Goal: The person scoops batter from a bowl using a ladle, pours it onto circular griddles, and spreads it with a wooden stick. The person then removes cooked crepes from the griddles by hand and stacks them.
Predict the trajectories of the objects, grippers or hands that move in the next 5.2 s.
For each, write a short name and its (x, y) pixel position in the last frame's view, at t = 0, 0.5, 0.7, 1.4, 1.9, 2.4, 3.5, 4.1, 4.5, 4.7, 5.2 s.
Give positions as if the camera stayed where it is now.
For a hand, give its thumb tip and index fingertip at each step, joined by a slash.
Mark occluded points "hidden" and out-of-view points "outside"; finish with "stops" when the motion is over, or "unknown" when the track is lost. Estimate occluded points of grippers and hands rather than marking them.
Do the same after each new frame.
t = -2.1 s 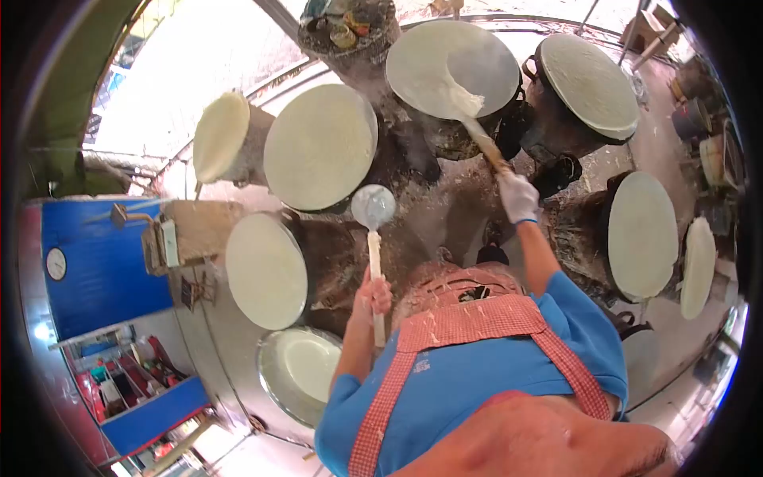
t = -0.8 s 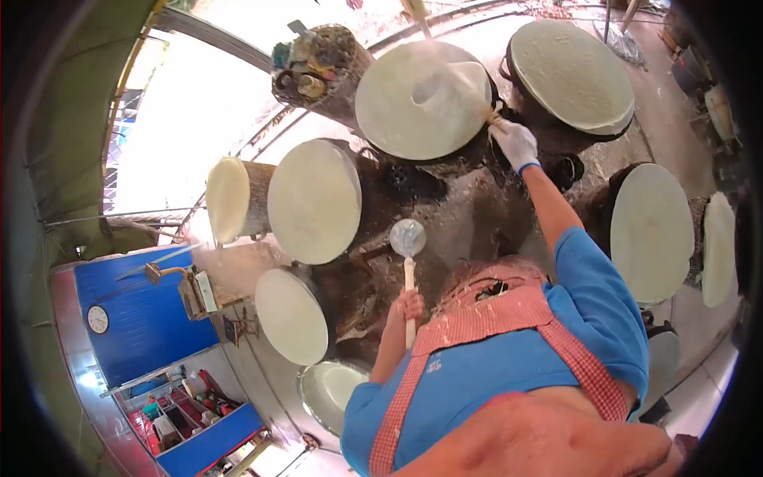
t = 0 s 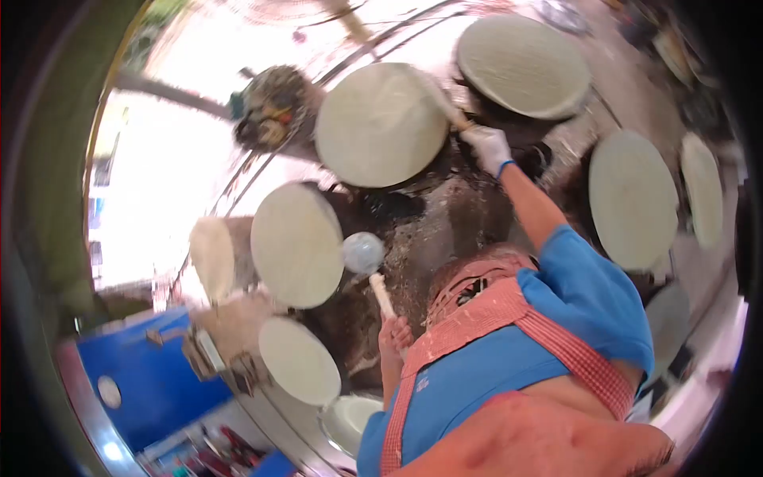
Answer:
metal ladle with pale handle: (377, 281) (372, 281) (361, 255) (371, 227) (470, 255) (541, 303) (504, 278) (553, 251) (559, 228) (534, 225) (458, 214)
long flat wooden spreading stick: (445, 105) (421, 112) (444, 107) (423, 181) (577, 208) (632, 312) (718, 134) (718, 247) (695, 195) (672, 158) (474, 79)
large round crepe: (633, 199) (633, 199) (633, 199) (633, 199) (633, 199) (634, 201) (678, 144) (698, 188) stops
left hand: (394, 317)/(394, 326) (379, 309)/(382, 292) (369, 275)/(373, 278) (388, 240)/(387, 240) (455, 286)/(465, 296) (528, 311)/(540, 314) (496, 290)/(503, 289) (544, 260)/(554, 259) (551, 244)/(560, 241) (529, 238)/(535, 235) (456, 228)/(452, 236)
right hand: (455, 147)/(456, 150) (451, 125)/(453, 121) (467, 131)/(469, 125) (481, 218)/(481, 205) (581, 279)/(586, 271) (615, 365)/(620, 363) (722, 164)/(719, 165) (706, 233)/(703, 233) (703, 231)/(699, 244) (668, 171)/(670, 174) (517, 84)/(522, 80)

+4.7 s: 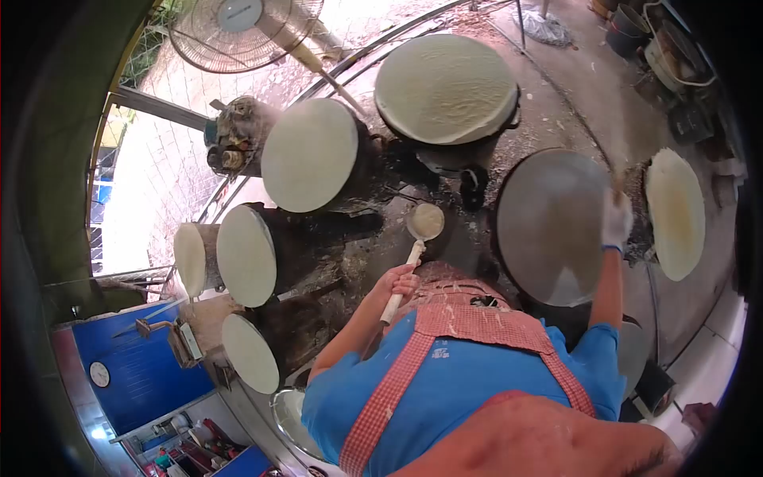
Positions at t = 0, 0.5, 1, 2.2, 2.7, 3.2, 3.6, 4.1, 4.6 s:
metal ladle with pale handle: (416, 252) (356, 237) (372, 227) (434, 258) (357, 302) (339, 417) (334, 442) (348, 430) outside
long flat wooden spreading stick: (618, 176) (377, 112) outside (645, 228) (491, 169) (330, 345) (314, 415) (332, 422) (275, 463)
large round crepe: (446, 88) (446, 88) (513, 29) (677, 209) stops
left hand: (409, 264)/(416, 261) (354, 249)/(348, 256) (368, 242)/(366, 242) (420, 273)/(431, 271) (355, 317)/(361, 311) (351, 424)/(350, 422) (348, 446)/(344, 441) (350, 429)/(352, 430) outside
right hand: (609, 193)/(616, 195) (416, 113)/(424, 108) (544, 4)/(546, 9) (626, 237)/(622, 239) (472, 200)/(469, 210) (369, 337)/(370, 328) (315, 405)/(314, 397) (341, 421)/(339, 414) (301, 461)/(295, 453)

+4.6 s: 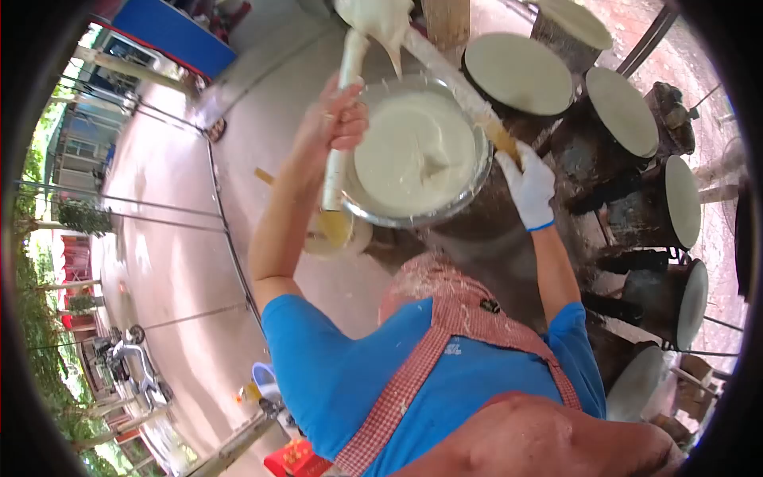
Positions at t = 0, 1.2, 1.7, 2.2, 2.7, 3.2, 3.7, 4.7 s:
metal ladle with pale handle: (354, 60) (556, 440) (542, 474) (569, 446) (574, 405) (572, 402) (566, 359) (555, 332)
long flat wooden spreading stick: (459, 89) (465, 468) outside outside outside (521, 470) outside (546, 460)
left hand: (357, 90)/(356, 84) (547, 431)/(548, 431) (539, 457)/(548, 468) (565, 428)/(575, 439) (567, 386)/(578, 397) (560, 386)/(574, 392) (546, 356)/(564, 350) (535, 338)/(550, 327)
right hand: (503, 158)/(517, 148) (422, 459)/(417, 458) outside (501, 471)/(498, 471) (500, 466)/(501, 462) (492, 473)/(494, 470) outside outside/(508, 476)

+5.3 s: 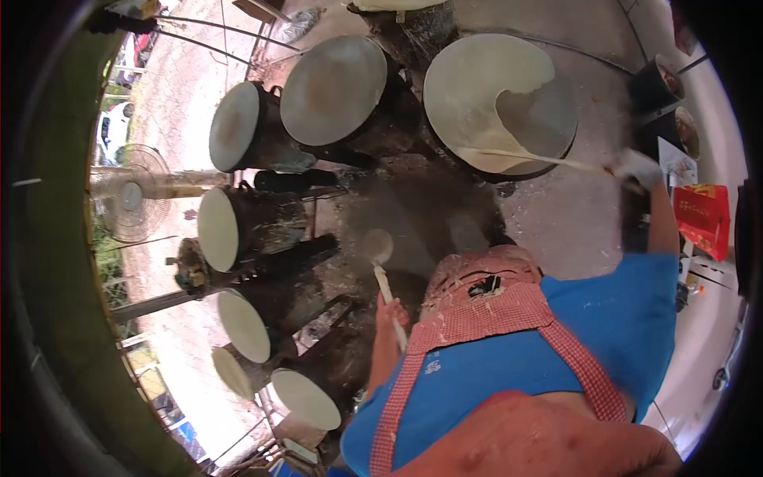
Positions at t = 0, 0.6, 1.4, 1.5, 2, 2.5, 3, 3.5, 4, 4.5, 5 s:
metal ladle with pale handle: (381, 278) (373, 278) (397, 276) (405, 273) (416, 263) (410, 266) (391, 269) (425, 182) (443, 182) (365, 265) (414, 428)
long flat wooden spreading stick: (539, 159) (533, 190) (556, 142) (524, 176) (566, 145) (535, 142) (584, 110) (551, 151) (525, 186) (374, 190) (358, 388)
left hand: (397, 298)/(385, 287) (373, 302)/(371, 296) (391, 303)/(386, 314) (396, 298)/(391, 310) (419, 278)/(410, 289) (406, 283)/(399, 291) (389, 284)/(383, 293) (423, 200)/(418, 207) (454, 204)/(450, 205) (374, 275)/(378, 275) (431, 423)/(423, 423)
right hand: (621, 186)/(623, 187) (541, 251)/(546, 244) (559, 189)/(562, 184) (533, 209)/(537, 201) (571, 196)/(573, 184) (551, 176)/(550, 170) (584, 154)/(583, 148) (576, 194)/(577, 185) (545, 239)/(548, 233) (440, 213)/(440, 208) (361, 363)/(354, 354)

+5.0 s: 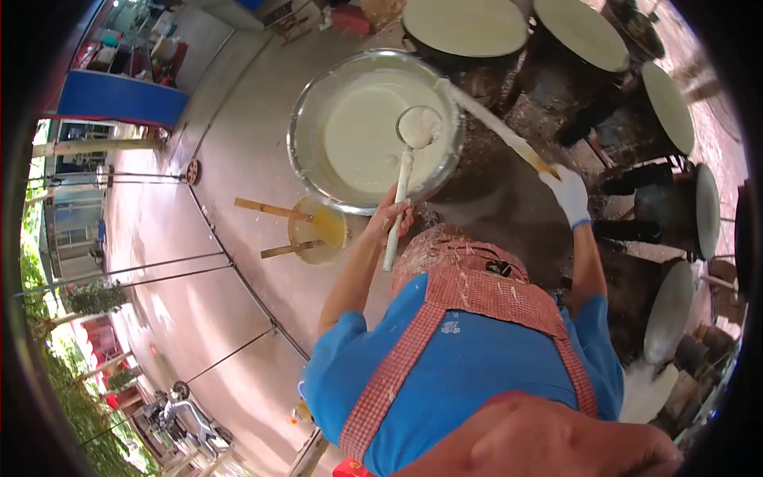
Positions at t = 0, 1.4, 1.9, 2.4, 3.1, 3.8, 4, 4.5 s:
metal ladle with pale handle: (405, 167) outside (515, 4) (684, 168) (722, 196) (699, 150) (692, 147) (697, 151)
long flat wooden spreading stick: (500, 129) outside (582, 73) (672, 225) (720, 254) (720, 227) stops
left hand: (408, 203)/(405, 181) (217, 8)/(210, 2) (512, 46)/(515, 41) (681, 164)/(681, 172) (713, 188)/(720, 189) (689, 145)/(695, 143) (678, 138)/(686, 137) (686, 148)/(693, 144)
right hand: (544, 177)/(550, 170) (469, 6)/outside (611, 140)/(604, 144) (664, 279)/(661, 284) (713, 260)/(709, 258) (711, 232)/(710, 232) (713, 233)/(711, 233) (714, 245)/(711, 244)

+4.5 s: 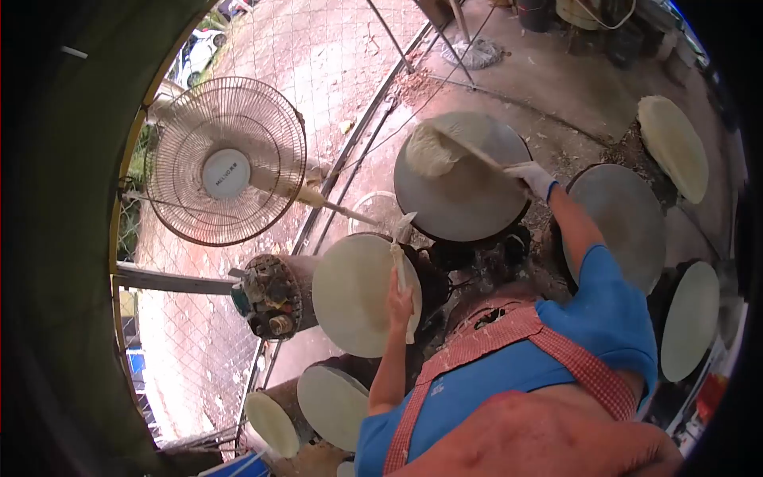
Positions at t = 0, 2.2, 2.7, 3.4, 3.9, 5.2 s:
metal ladle with pale handle: (397, 254) (385, 351) (374, 369) (388, 352) (400, 329) (401, 325)
long flat wooden spreading stick: (472, 151) (493, 248) (467, 265) (508, 207) (501, 232) (489, 170)
left hand: (411, 291)/(394, 268) (401, 379)/(384, 359) (387, 401)/(378, 379) (401, 382)/(392, 365) (408, 357)/(407, 354) (402, 339)/(400, 354)
right hand: (512, 169)/(510, 170) (526, 290)/(523, 282) (486, 291)/(490, 284) (521, 245)/(523, 239) (529, 261)/(531, 255) (531, 198)/(532, 192)

